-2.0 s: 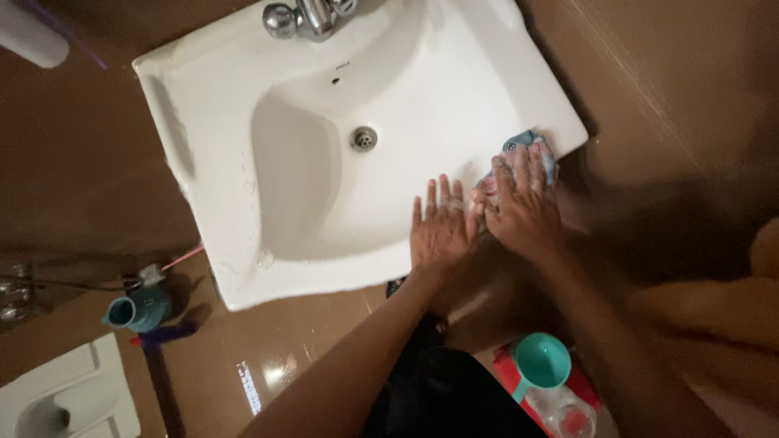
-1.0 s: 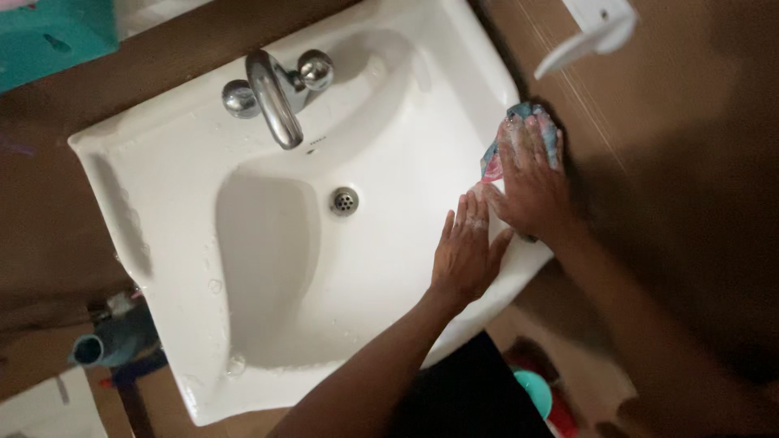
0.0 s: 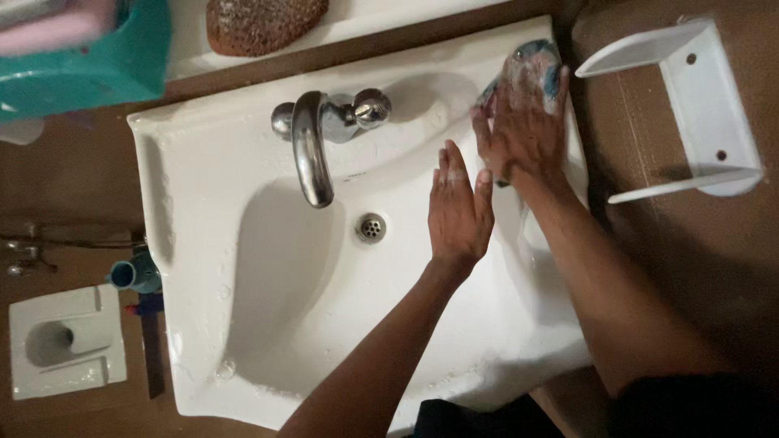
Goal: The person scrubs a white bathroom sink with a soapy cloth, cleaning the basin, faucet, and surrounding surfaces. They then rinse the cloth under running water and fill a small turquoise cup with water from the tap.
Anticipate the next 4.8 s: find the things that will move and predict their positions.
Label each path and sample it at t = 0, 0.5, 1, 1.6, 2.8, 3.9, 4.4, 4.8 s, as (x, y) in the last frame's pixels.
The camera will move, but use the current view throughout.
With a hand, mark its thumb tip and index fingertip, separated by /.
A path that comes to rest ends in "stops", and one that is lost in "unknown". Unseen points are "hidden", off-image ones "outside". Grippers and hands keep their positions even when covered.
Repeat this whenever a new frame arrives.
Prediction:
blue and pink soapy cloth: (526, 80) (516, 71) (444, 40) (424, 36) (572, 49) (568, 53) (447, 54) (534, 55)
left hand: (488, 174)/(448, 149) (498, 165)/(462, 123) (461, 179)/(423, 142) (448, 180)/(412, 145) (422, 176)/(389, 150) (440, 161)/(404, 134) (440, 149)/(398, 127) (435, 150)/(394, 128)
right hand: (473, 109)/(507, 64) (470, 103)/(501, 47) (422, 92)/(413, 55) (406, 100)/(400, 33) (511, 71)/(556, 18) (515, 77)/(538, 76) (417, 117)/(420, 48) (486, 90)/(516, 40)

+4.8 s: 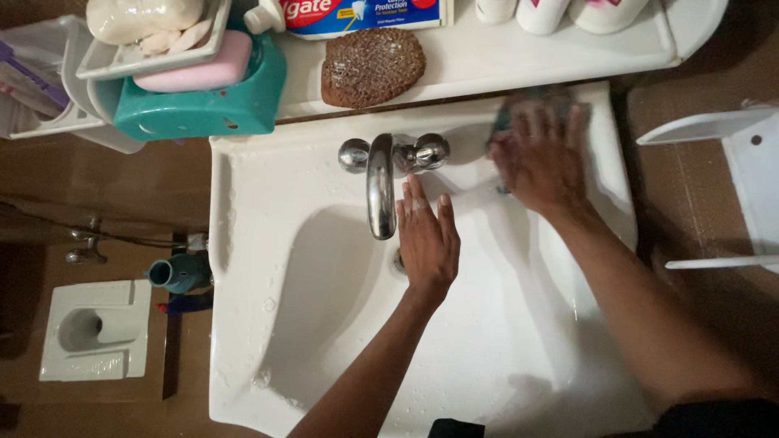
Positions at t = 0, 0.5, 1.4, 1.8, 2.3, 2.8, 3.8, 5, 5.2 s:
blue and pink soapy cloth: (536, 122) (593, 112) (469, 111) (578, 116) (596, 116) (477, 145) (566, 130) (464, 124) (454, 125)
left hand: (445, 199)/(411, 178) (455, 195)/(419, 171) (452, 195)/(419, 172) (445, 196)/(430, 174) (441, 204)/(430, 177) (431, 201)/(425, 171) (421, 218)/(420, 204) (450, 221)/(436, 188) (444, 214)/(445, 196)
right hand: (493, 149)/(520, 109) (532, 121)/(593, 81) (450, 160)/(438, 116) (532, 135)/(582, 80) (561, 121)/(602, 79) (449, 181)/(450, 173) (526, 167)/(563, 101) (441, 178)/(440, 128) (438, 170)/(431, 121)

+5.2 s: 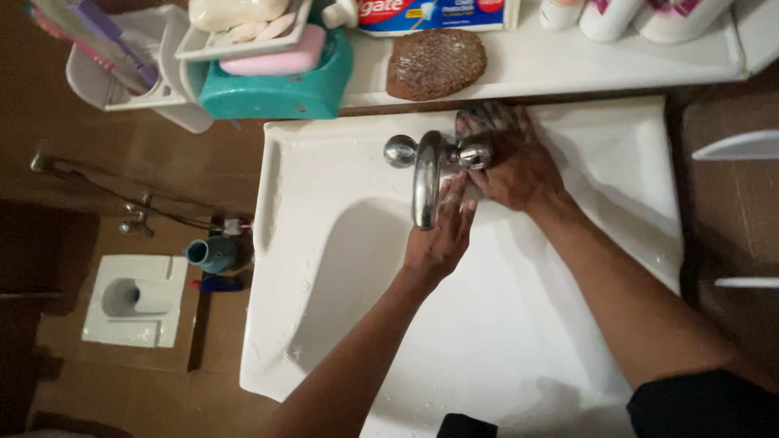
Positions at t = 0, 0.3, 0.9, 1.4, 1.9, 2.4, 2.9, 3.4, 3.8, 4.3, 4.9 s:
blue and pink soapy cloth: (487, 124) (599, 136) (611, 233) (575, 285) (555, 297) (532, 313) (532, 327) (516, 342) (453, 335) (412, 289) (384, 247)
left hand: (468, 208)/(473, 190) (471, 215)/(463, 185) (450, 238)/(431, 207) (451, 262)/(458, 243) (463, 282)/(463, 250) (490, 348)/(488, 300) (498, 361)/(504, 315) (477, 342)/(463, 344) (447, 314)/(428, 332) (407, 273)/(401, 266) (359, 248)/(365, 230)
right hand: (466, 166)/(464, 118) (546, 156)/(586, 111) (561, 248)/(638, 212) (517, 310)/(585, 269) (512, 318)/(576, 277) (487, 321)/(550, 296) (499, 326)/(547, 316) (469, 341)/(502, 344) (407, 334)/(418, 339) (424, 273)/(410, 271) (389, 244)/(394, 230)

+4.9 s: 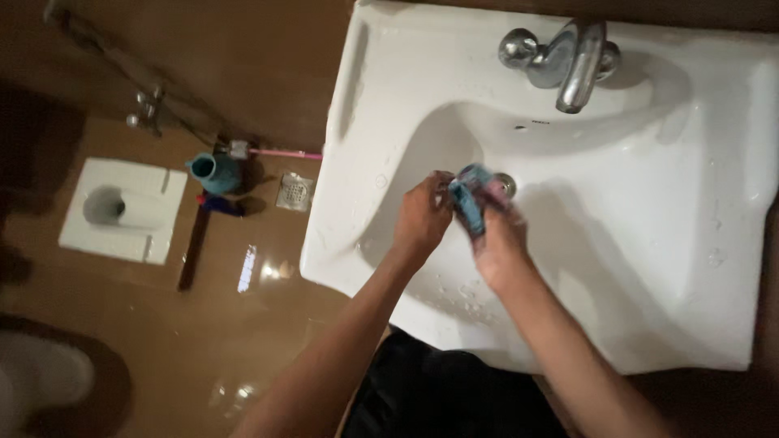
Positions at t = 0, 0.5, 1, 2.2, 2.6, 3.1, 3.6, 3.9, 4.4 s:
blue and pink soapy cloth: (473, 197) (461, 111) (458, 92) (544, 105) (567, 88) (582, 84) (577, 66) (517, 56) (481, 48)
left hand: (447, 199)/(450, 181) (433, 144)/(432, 110) (439, 137)/(434, 103) (465, 129)/(453, 100) (470, 111)/(461, 81) (472, 116)/(459, 71) (461, 93)/(458, 47) (467, 74)/(478, 38) (488, 42)/(474, 25)
right hand: (481, 192)/(481, 179) (447, 146)/(460, 108) (439, 134)/(450, 93) (556, 107)/(550, 67) (561, 93)/(556, 64) (568, 99)/(568, 45) (570, 2)/(544, 6) (526, 47)/(527, 16) (510, 39)/(505, 34)

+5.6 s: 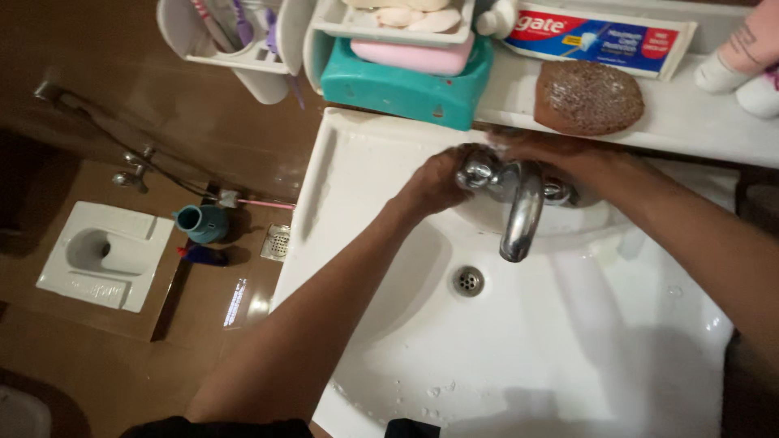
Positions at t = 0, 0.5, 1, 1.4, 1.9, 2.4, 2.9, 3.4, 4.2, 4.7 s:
blue and pink soapy cloth: (493, 148) (565, 201) (576, 205) (537, 163) (514, 174) (520, 154) (508, 161) (501, 165) (522, 163) (544, 183)
left hand: (471, 191)/(482, 148) (466, 187)/(481, 158) (489, 189)/(472, 164) (498, 194)/(506, 159) (479, 163)/(530, 171) (490, 171)/(528, 188) (475, 168)/(505, 179) (492, 200)/(483, 164) (462, 190)/(453, 174) (479, 183)/(482, 157)
right hand: (500, 147)/(487, 132) (567, 194)/(557, 168) (583, 199)/(586, 193) (542, 191)/(548, 141) (505, 179)/(535, 166) (510, 151)/(511, 157) (507, 150)/(514, 145) (492, 160)/(491, 160) (510, 157)/(513, 162) (504, 196)/(536, 189)

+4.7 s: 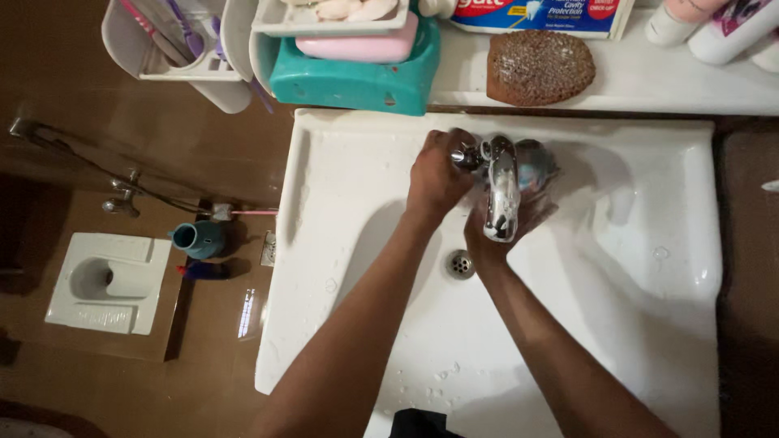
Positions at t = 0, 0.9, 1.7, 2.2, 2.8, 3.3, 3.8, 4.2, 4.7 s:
blue and pink soapy cloth: (532, 168) (475, 204) (420, 226) (431, 190) (400, 251) (441, 203) (406, 272) (412, 287) (499, 321)
left hand: (467, 170)/(469, 144) (453, 184)/(442, 159) (378, 209)/(420, 208) (393, 204)/(390, 187) (380, 209)/(388, 195) (382, 229)/(392, 217) (388, 235)/(393, 217) (402, 287)/(401, 260) (476, 341)/(463, 329)
right hand: (493, 182)/(524, 174) (464, 217)/(483, 194) (415, 218)/(419, 215) (454, 157)/(440, 182) (378, 241)/(400, 230) (433, 198)/(440, 200) (377, 292)/(390, 263) (398, 301)/(406, 278) (479, 347)/(491, 362)

